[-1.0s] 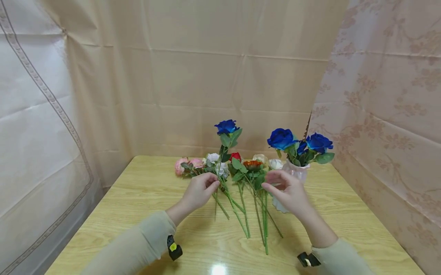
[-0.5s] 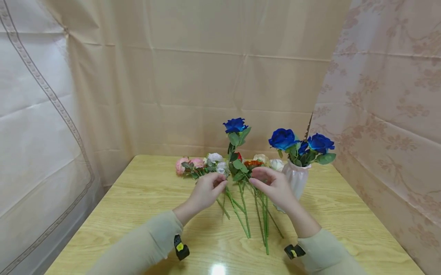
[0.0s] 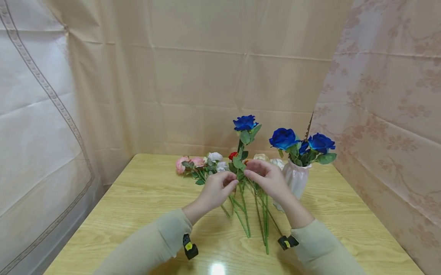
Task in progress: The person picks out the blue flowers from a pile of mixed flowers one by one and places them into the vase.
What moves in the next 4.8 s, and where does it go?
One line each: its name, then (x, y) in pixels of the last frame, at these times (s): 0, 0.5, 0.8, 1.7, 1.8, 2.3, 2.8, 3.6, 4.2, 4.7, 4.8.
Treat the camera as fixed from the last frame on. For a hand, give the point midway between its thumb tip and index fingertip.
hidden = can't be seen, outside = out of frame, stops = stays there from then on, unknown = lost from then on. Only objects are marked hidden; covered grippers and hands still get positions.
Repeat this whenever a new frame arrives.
blue rose with leafy stem: (245, 134) (248, 136) (248, 136) (250, 135) (251, 134) (257, 128) (275, 123) (314, 108) (347, 94) (373, 79) (377, 76)
left hand: (239, 181) (243, 183) (245, 185) (245, 184) (244, 183) (240, 177) (244, 174) (253, 170) (260, 165) (266, 159) (266, 158)
right hand: (246, 168) (244, 167) (244, 167) (247, 168) (247, 167) (254, 163) (269, 158) (298, 147) (324, 133) (342, 118) (344, 115)

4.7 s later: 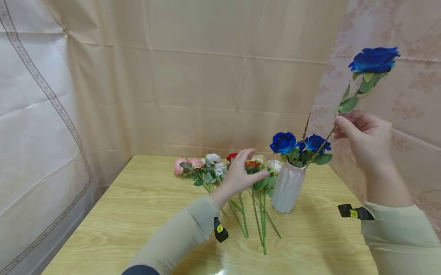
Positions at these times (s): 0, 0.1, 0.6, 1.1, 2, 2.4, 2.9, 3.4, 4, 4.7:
blue rose with leafy stem: (367, 82) (370, 79) (375, 70) (368, 77) (343, 105) (346, 106) (347, 107) (332, 122) (310, 141) (309, 148)
left hand: (263, 160) (264, 159) (268, 154) (270, 155) (269, 167) (266, 172) (264, 172) (258, 177) (253, 180) (250, 179)
right hand: (337, 119) (339, 117) (341, 108) (337, 112) (321, 135) (321, 138) (321, 138) (313, 148) (302, 162) (306, 166)

